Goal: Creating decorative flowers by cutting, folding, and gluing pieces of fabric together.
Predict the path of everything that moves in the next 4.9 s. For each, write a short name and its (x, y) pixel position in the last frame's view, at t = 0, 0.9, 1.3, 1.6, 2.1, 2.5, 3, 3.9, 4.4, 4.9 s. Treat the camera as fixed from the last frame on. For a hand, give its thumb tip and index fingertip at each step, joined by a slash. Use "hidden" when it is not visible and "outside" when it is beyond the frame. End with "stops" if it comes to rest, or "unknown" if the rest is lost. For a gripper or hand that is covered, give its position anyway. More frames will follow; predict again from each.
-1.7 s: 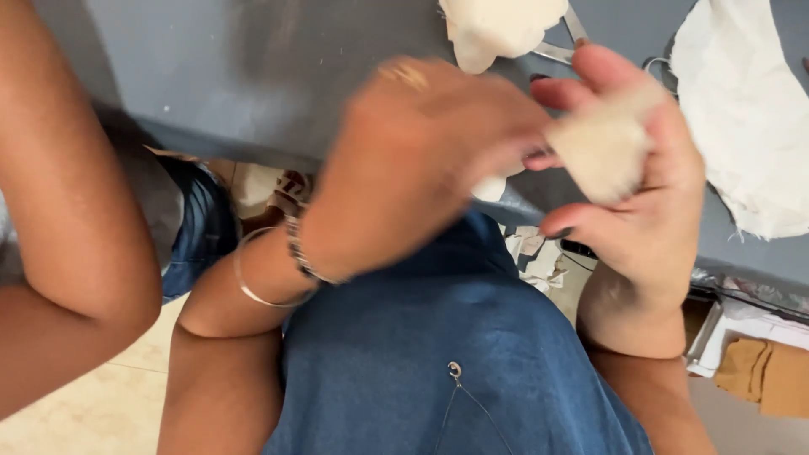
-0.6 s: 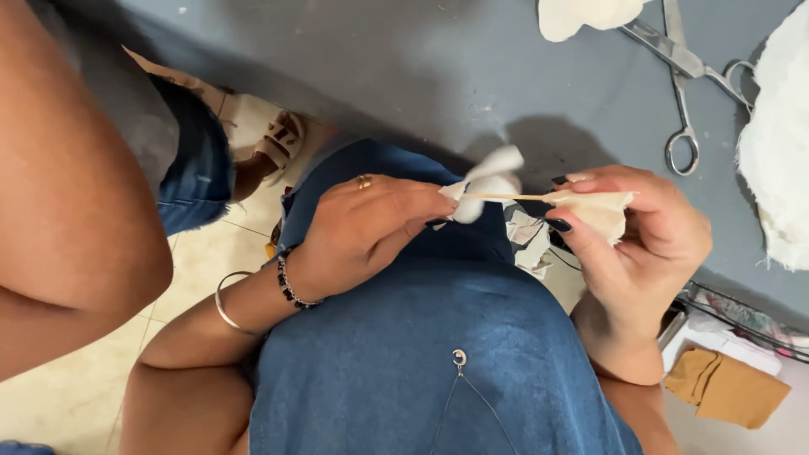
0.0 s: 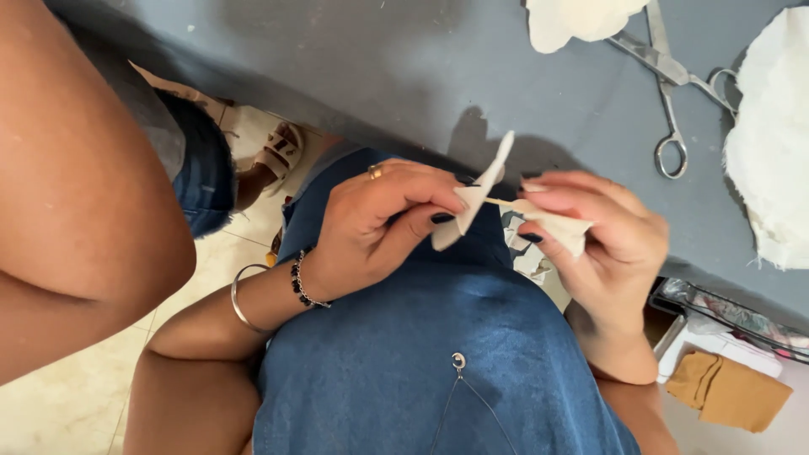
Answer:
cream fabric flower on a wooden stick: (554, 225) (555, 251) (552, 253) (533, 251) (563, 234) (547, 223) (527, 240) (535, 264) (522, 263) (518, 252)
cream five-petal fabric cutout: (474, 197) (529, 229) (526, 241) (524, 215) (533, 226) (521, 224) (505, 233) hidden hidden hidden
left hand: (443, 205)/(458, 205) (510, 240)/(515, 214) (514, 263)/(533, 221) (509, 214)/(526, 211) (499, 213)/(549, 209) (511, 241)/(535, 209) (505, 245)/(513, 231) (505, 259)/(521, 243) (506, 263)/(511, 252) (494, 246)/(499, 225)
right hand: (525, 221)/(540, 198) (561, 237)/(550, 227) (565, 241)/(551, 232) (552, 235)/(538, 235) (559, 229)/(574, 221) (554, 229)/(573, 215) (548, 241)/(554, 229) (543, 250)/(557, 240) (541, 256)/(538, 257) (520, 246)/(535, 212)

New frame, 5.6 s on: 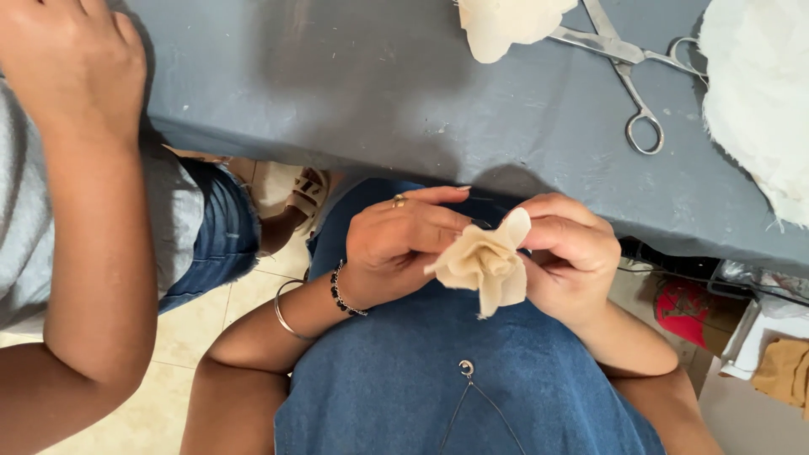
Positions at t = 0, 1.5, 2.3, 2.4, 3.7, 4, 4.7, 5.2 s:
cream fabric flower on a wooden stick: (487, 260) (456, 283) (461, 274) (459, 271) (475, 252) (468, 262) (468, 254) (465, 277)
left hand: (472, 263)/(468, 249) (439, 259)/(461, 251) (443, 251)/(463, 242) (443, 247)/(463, 236) (448, 246)/(452, 226) (440, 253)/(453, 237) (446, 240)/(453, 225) (450, 268)/(459, 244)
right hand: (495, 254)/(506, 244) (496, 270)/(488, 242) (492, 245)/(505, 232) (488, 251)/(493, 235) (455, 288)/(517, 179) (536, 285)/(535, 177) (489, 261)/(485, 232) (478, 265)/(482, 256)

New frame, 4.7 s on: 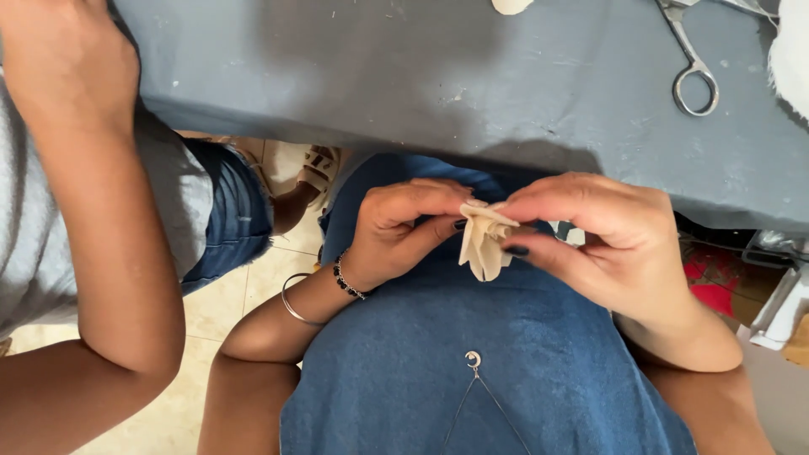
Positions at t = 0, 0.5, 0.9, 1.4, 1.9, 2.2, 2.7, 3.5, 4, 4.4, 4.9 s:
cream fabric flower on a wooden stick: (485, 238) (482, 262) (484, 262) (479, 243) (484, 238) (483, 250) (480, 247) (463, 220) (490, 243) (496, 248) (491, 242)
left hand: (461, 221)/(468, 204) (465, 252)/(476, 226) (465, 249)/(477, 231) (451, 228)/(455, 221) (460, 235)/(469, 220) (465, 238)/(469, 224) (453, 230)/(459, 226) (441, 231)/(440, 208) (471, 244)/(470, 232) (476, 250)/(476, 239) (477, 238)/(475, 232)
right hand: (509, 246)/(505, 214) (496, 249)/(501, 240) (497, 249)/(502, 245) (508, 238)/(500, 224) (490, 248)/(522, 238) (499, 251)/(525, 248) (506, 231)/(530, 201) (518, 226)/(511, 194) (493, 230)/(508, 233) (508, 225)/(519, 234) (503, 222)/(502, 236)

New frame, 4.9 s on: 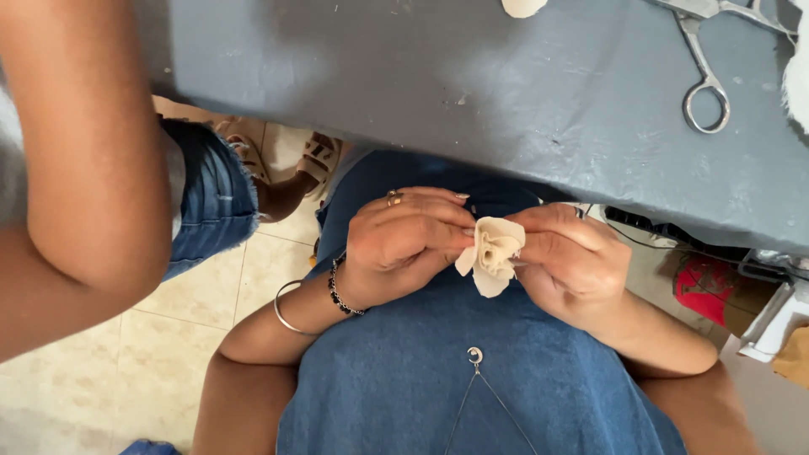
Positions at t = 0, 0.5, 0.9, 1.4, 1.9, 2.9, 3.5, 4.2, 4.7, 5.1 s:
cream fabric flower on a wooden stick: (492, 253) (474, 210) (468, 210) (479, 212) (483, 209) (503, 229) (496, 239) (493, 254) (495, 256) (483, 241)
left hand: (478, 248)/(475, 242) (460, 227)/(458, 199) (466, 238)/(457, 191) (466, 226)/(460, 200) (463, 218)/(457, 199) (476, 219)/(474, 217) (468, 232)/(474, 219) (473, 237)/(484, 228) (474, 242)/(489, 227) (452, 228)/(462, 213)
right hand: (505, 232)/(503, 246) (505, 215)/(507, 210) (497, 251)/(534, 210) (517, 217)/(525, 220) (498, 241)/(508, 226) (508, 229)/(529, 250) (546, 258)/(541, 223) (511, 233)/(526, 224) (518, 249)/(520, 233) (550, 208)/(544, 202)

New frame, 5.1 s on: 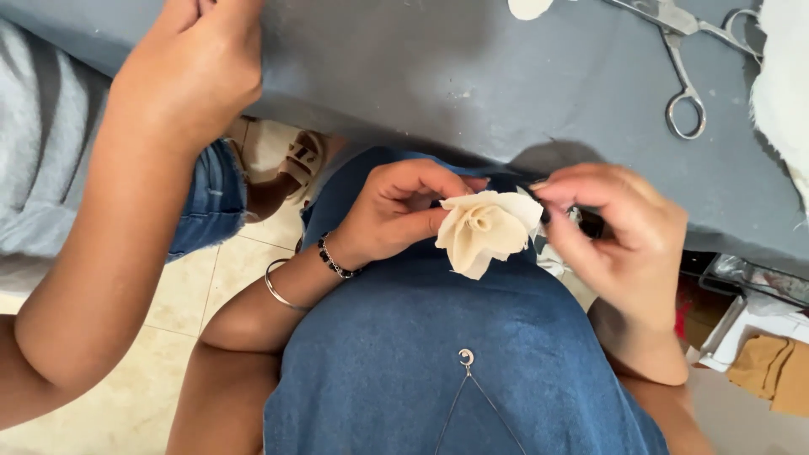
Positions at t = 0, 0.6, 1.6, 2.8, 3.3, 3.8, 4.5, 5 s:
cream fabric flower on a wooden stick: (484, 229) (497, 234) (493, 234) (468, 208) (470, 236) (456, 233) (443, 215) (444, 240)
left hand: (455, 216)/(465, 202) (470, 237)/(470, 220) (469, 224)/(482, 208) (441, 223)/(461, 191) (448, 237)/(465, 210) (438, 217)/(462, 210) (425, 220)/(428, 209) (415, 233)/(428, 212)
right hand: (549, 199)/(544, 192) (506, 230)/(520, 230) (504, 253)/(532, 248) (473, 266)/(514, 246) (483, 306)/(516, 253) (498, 231)/(521, 198) outside outside

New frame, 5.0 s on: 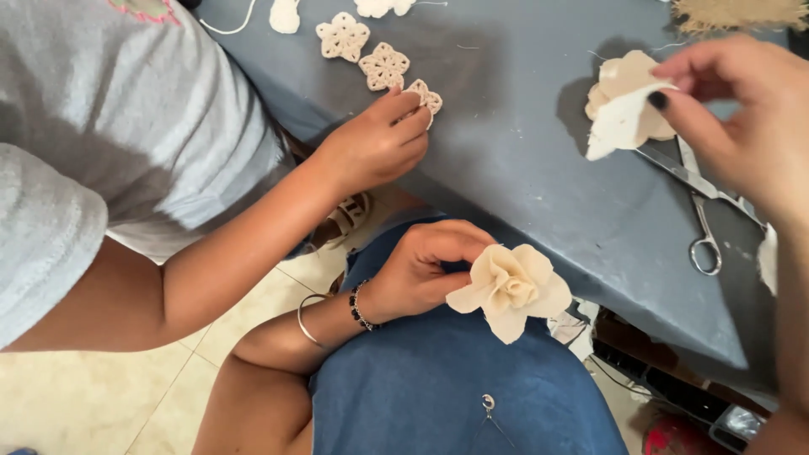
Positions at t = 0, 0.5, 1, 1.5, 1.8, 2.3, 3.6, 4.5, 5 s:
cream fabric flower on a wooden stick: (509, 289) (569, 191) (614, 211) (569, 152) (570, 170) (577, 174) (573, 151) (460, 246) (605, 190)
off-white five-petal fabric cutout: (622, 119) (605, 197) (571, 229) (598, 202) (598, 202) (598, 202) (598, 202) (598, 202) (622, 256)
left hand: (489, 278)/(502, 265) (549, 220)/(558, 196) (578, 198)/(597, 193) (537, 155)/(546, 149) (540, 159)/(546, 151) (549, 164)/(559, 154) (557, 175)/(562, 147) (463, 248)/(457, 236) (578, 226)/(588, 193)
right hand: (661, 97)/(662, 83) (625, 195)/(615, 172) (633, 217)/(641, 170) (620, 215)/(627, 178) (616, 221)/(626, 182) (615, 230)/(623, 190) (771, 204)/(780, 196) (680, 94)/(657, 78) (646, 249)/(637, 253)

